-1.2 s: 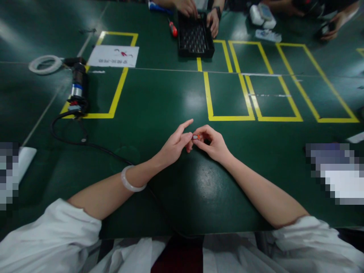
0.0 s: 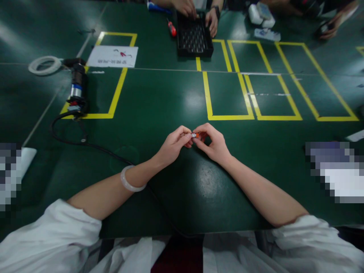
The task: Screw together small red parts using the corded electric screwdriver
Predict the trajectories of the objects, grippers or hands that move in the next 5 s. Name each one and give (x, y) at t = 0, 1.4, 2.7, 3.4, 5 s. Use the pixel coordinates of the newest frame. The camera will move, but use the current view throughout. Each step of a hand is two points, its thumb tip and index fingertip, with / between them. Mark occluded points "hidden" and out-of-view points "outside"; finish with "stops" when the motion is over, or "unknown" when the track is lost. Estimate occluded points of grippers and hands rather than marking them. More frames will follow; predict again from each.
left hand: (192, 135)/(192, 138) (190, 133)/(189, 138) (194, 138)/(193, 132) (192, 137)/(192, 130) unknown

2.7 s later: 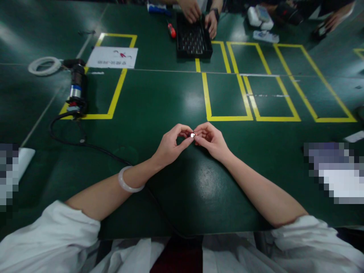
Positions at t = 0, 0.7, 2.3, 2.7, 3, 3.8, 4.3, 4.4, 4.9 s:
black corded electric screwdriver: (76, 86) (76, 86) (76, 86) (76, 86) (72, 86) (97, 96) (160, 112) (172, 115) (184, 118)
right hand: (194, 138)/(196, 133) (193, 139)/(196, 132) (192, 141)/(191, 137) (193, 139)/(192, 134) (194, 135)/(195, 139) (194, 135)/(194, 137) (191, 142)/(190, 137) (191, 142)/(190, 137) (190, 143)/(192, 141)

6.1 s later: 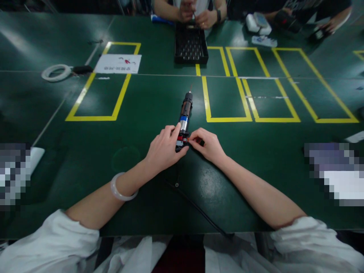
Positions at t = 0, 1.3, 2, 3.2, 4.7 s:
black corded electric screwdriver: (184, 119) (79, 89) stops
small red switch part: (187, 140) hidden (114, 95) (189, 139) (189, 140)
left hand: (186, 146)/(180, 125) (92, 107)/(75, 102) (110, 92)/(111, 92) (189, 140)/(187, 139) (189, 142)/(188, 139)

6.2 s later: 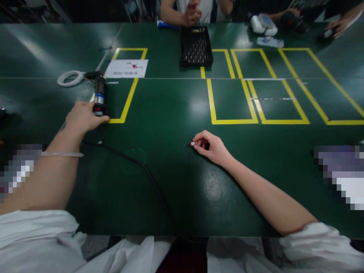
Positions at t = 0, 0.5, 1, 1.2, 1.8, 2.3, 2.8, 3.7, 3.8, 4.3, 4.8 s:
black corded electric screwdriver: (100, 95) (165, 111) (194, 119) (193, 118) (195, 119) (195, 120) (161, 108) (95, 92) (94, 91) (94, 92) (91, 93)
small red switch part: (193, 143) (194, 141) (198, 139) (197, 140) (196, 139) (193, 140) (158, 126) hidden hidden hidden (99, 105)
left hand: (115, 115)/(100, 110) (170, 137)/(162, 120) (195, 147)/(190, 127) (195, 147)/(189, 127) (195, 148)/(190, 126) (193, 142)/(187, 123) (163, 129)/(154, 112) (105, 106)/(88, 101) (104, 107)/(89, 102) (105, 107)/(89, 100) (105, 108)/(85, 98)
right hand: (195, 147)/(195, 144) (196, 145)/(196, 142) (200, 142)/(201, 140) (199, 143)/(199, 143) (201, 139)/(198, 140) (198, 142)/(196, 141) (199, 142)/(196, 143) (198, 143)/(195, 145) stops

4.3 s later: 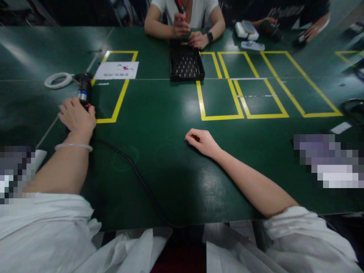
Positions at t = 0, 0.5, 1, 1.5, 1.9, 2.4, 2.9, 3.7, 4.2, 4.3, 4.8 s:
small red switch part: hidden (89, 106) (88, 97) (185, 139) (185, 137) (186, 138) (186, 137) (186, 137) stops
left hand: (95, 107)/(78, 101) (95, 108)/(75, 99) (94, 100)/(88, 95) (189, 138)/(194, 127) (185, 134)/(186, 139) (185, 135)/(187, 140) (187, 141)/(186, 139) (186, 140)/(185, 136) (186, 140)/(183, 136) (186, 140)/(183, 136) (174, 128)/(176, 118)
right hand: (187, 138)/(186, 142) (186, 138)/(186, 141) (185, 137)/(185, 140) (184, 143)/(186, 137) (185, 141)/(189, 136) (185, 142)/(189, 137) (186, 140)/(188, 135) (186, 140)/(189, 137) (187, 141)/(189, 135) stops

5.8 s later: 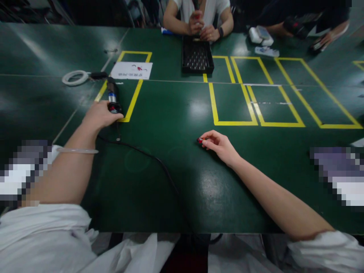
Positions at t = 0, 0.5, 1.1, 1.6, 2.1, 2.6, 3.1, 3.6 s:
black corded electric screwdriver: (154, 109) (185, 118) (199, 125) (199, 124) (188, 124) (121, 104) (97, 97) (95, 97)
small red switch part: (200, 141) (202, 142) (199, 144) (198, 145) (184, 143) hidden hidden hidden
right hand: (201, 142)/(202, 139) (204, 144)/(207, 141) (202, 149)/(200, 148) (204, 149)/(200, 147) (206, 147)/(202, 144) (205, 148)/(202, 149) stops

